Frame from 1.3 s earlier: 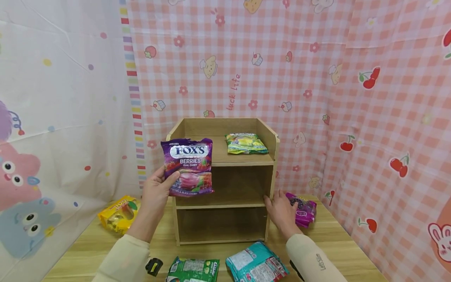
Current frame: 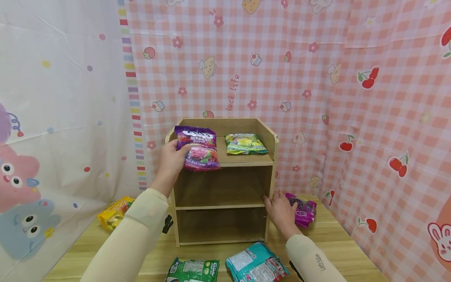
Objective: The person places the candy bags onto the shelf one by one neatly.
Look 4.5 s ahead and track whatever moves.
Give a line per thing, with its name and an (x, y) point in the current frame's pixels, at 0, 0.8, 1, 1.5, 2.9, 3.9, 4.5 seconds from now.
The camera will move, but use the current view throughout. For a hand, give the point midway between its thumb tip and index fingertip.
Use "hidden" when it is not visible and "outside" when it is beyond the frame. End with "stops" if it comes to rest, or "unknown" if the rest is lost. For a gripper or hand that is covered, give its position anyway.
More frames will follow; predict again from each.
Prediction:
left hand: (189, 142) (195, 146) (203, 157) (202, 163) (205, 164) stops

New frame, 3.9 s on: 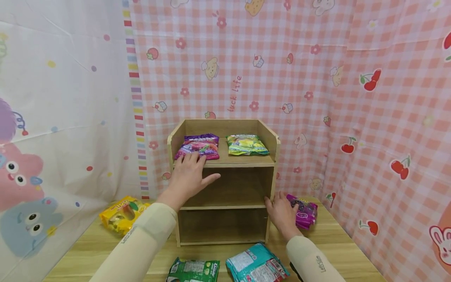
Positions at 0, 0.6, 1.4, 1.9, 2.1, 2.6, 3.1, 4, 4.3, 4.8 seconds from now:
left hand: (212, 165) (210, 164) (212, 162) (212, 163) (210, 163) (206, 162) (203, 163) (194, 178) (194, 188) (200, 211)

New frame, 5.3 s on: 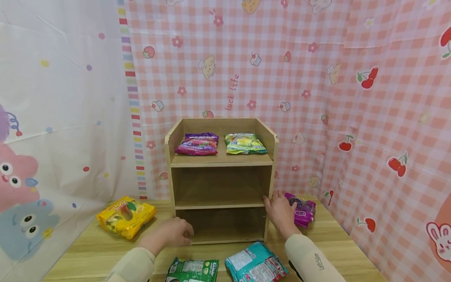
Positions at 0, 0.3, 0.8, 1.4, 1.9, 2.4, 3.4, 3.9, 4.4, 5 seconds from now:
green Fox's candy bag: (192, 273) (192, 273) (192, 273) (191, 269) (191, 259) (192, 248) (179, 251) (153, 259) stops
left hand: (192, 236) (193, 250) (193, 262) (193, 260) (191, 242) (193, 234) (166, 241) (143, 239) (141, 242) (138, 248)

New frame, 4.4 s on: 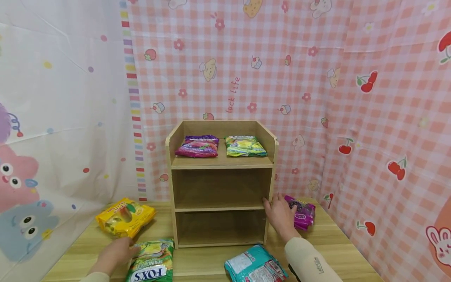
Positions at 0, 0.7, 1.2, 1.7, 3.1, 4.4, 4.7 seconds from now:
green Fox's candy bag: (151, 262) (151, 262) (151, 261) (152, 262) (152, 259) (152, 228) (156, 226)
left hand: (141, 244) (138, 250) (143, 253) (146, 252) (148, 253) (147, 229) (149, 229)

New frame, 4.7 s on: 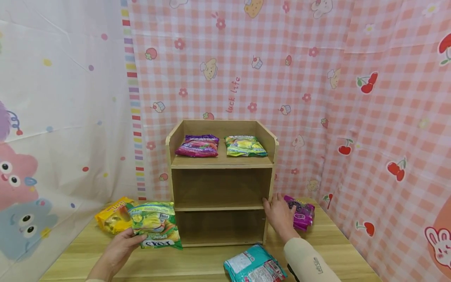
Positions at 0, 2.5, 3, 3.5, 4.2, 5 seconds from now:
green Fox's candy bag: (155, 226) (146, 256) (133, 260) (138, 259) (146, 257) (148, 251)
left hand: (148, 229) (165, 240) (164, 244) unknown

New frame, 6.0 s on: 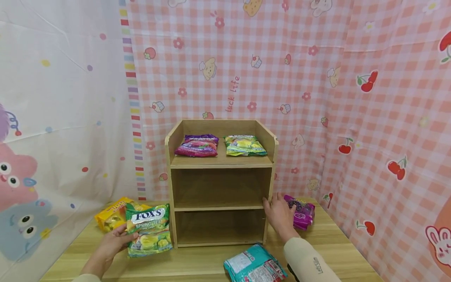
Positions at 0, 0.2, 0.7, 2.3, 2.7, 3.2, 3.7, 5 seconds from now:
green Fox's candy bag: (149, 230) (147, 227) (150, 221) (196, 202) (202, 196) (205, 195) (205, 199) (197, 196)
left hand: (140, 225) (140, 222) (142, 216) (186, 196) (192, 190) (192, 182) (203, 194) (199, 204)

